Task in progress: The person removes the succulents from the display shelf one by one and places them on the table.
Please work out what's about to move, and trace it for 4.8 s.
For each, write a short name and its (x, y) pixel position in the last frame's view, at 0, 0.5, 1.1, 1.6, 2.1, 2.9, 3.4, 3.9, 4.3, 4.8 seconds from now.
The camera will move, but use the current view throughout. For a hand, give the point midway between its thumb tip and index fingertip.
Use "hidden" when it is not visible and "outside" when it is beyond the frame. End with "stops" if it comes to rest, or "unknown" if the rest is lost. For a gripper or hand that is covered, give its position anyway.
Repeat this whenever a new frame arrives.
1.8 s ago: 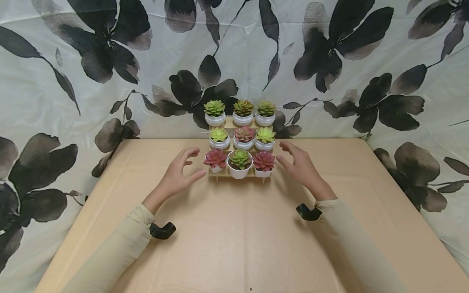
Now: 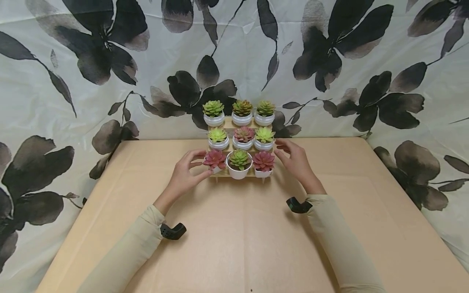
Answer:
pink succulent in small white pot: (215, 161) (215, 161) (215, 161) (215, 162) (213, 162) (206, 159) (200, 157) (197, 155) stops
left hand: (207, 161) (207, 161) (210, 163) (211, 162) (209, 162) (202, 159) (197, 157) (193, 156) stops

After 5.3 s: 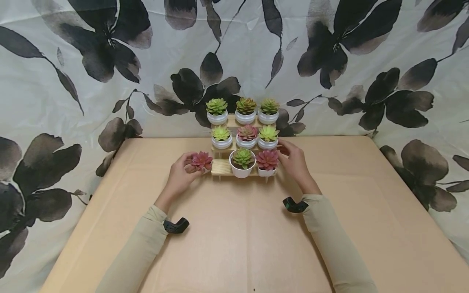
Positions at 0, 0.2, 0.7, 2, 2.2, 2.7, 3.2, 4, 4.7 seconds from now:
left hand: (198, 162) (198, 163) (198, 163) (198, 164) (199, 163) (199, 159) (202, 159) (210, 163) (227, 165)

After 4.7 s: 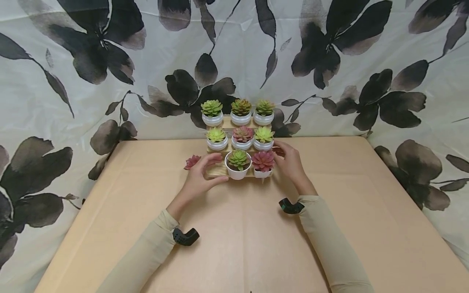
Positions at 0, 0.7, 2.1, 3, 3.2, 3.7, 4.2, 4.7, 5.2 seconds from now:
green succulent in wide white pot: (237, 163) (238, 163) (238, 162) (237, 163) (235, 163) (231, 163) (230, 163) (225, 159) (220, 157)
left hand: (222, 167) (229, 166) (236, 163) (234, 163) (233, 163) (229, 164) (227, 164) (222, 160) (218, 157)

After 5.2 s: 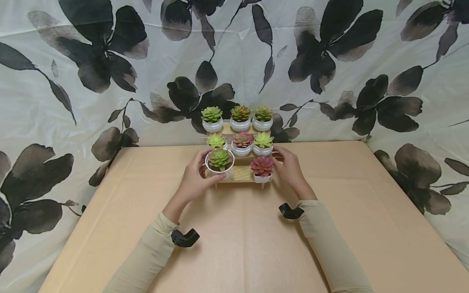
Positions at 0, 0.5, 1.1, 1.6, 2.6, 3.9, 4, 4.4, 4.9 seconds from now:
green succulent in wide white pot: (220, 162) (216, 160) (209, 157) (203, 154) (187, 146) (173, 144) (173, 144) stops
left hand: (218, 162) (214, 160) (207, 158) (201, 155) (184, 148) (171, 145) stops

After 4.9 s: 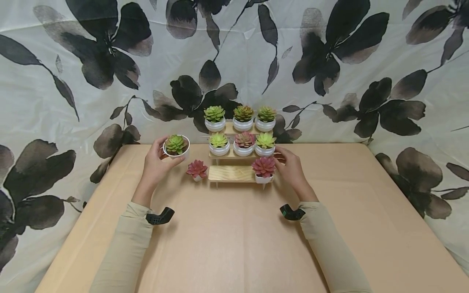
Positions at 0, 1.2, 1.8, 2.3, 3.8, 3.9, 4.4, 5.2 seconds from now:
green succulent in wide white pot: (176, 146) (178, 152) (180, 158) (180, 159) (183, 159) stops
left hand: (173, 147) (174, 153) (177, 158) (177, 159) (172, 146) (173, 146) (175, 146) (179, 147)

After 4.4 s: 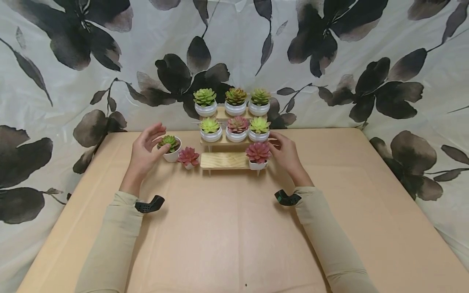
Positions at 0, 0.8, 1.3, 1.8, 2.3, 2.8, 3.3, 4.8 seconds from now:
left hand: (162, 134) (167, 135) (172, 137) (177, 138) (179, 139) (181, 139) (188, 144) (215, 155)

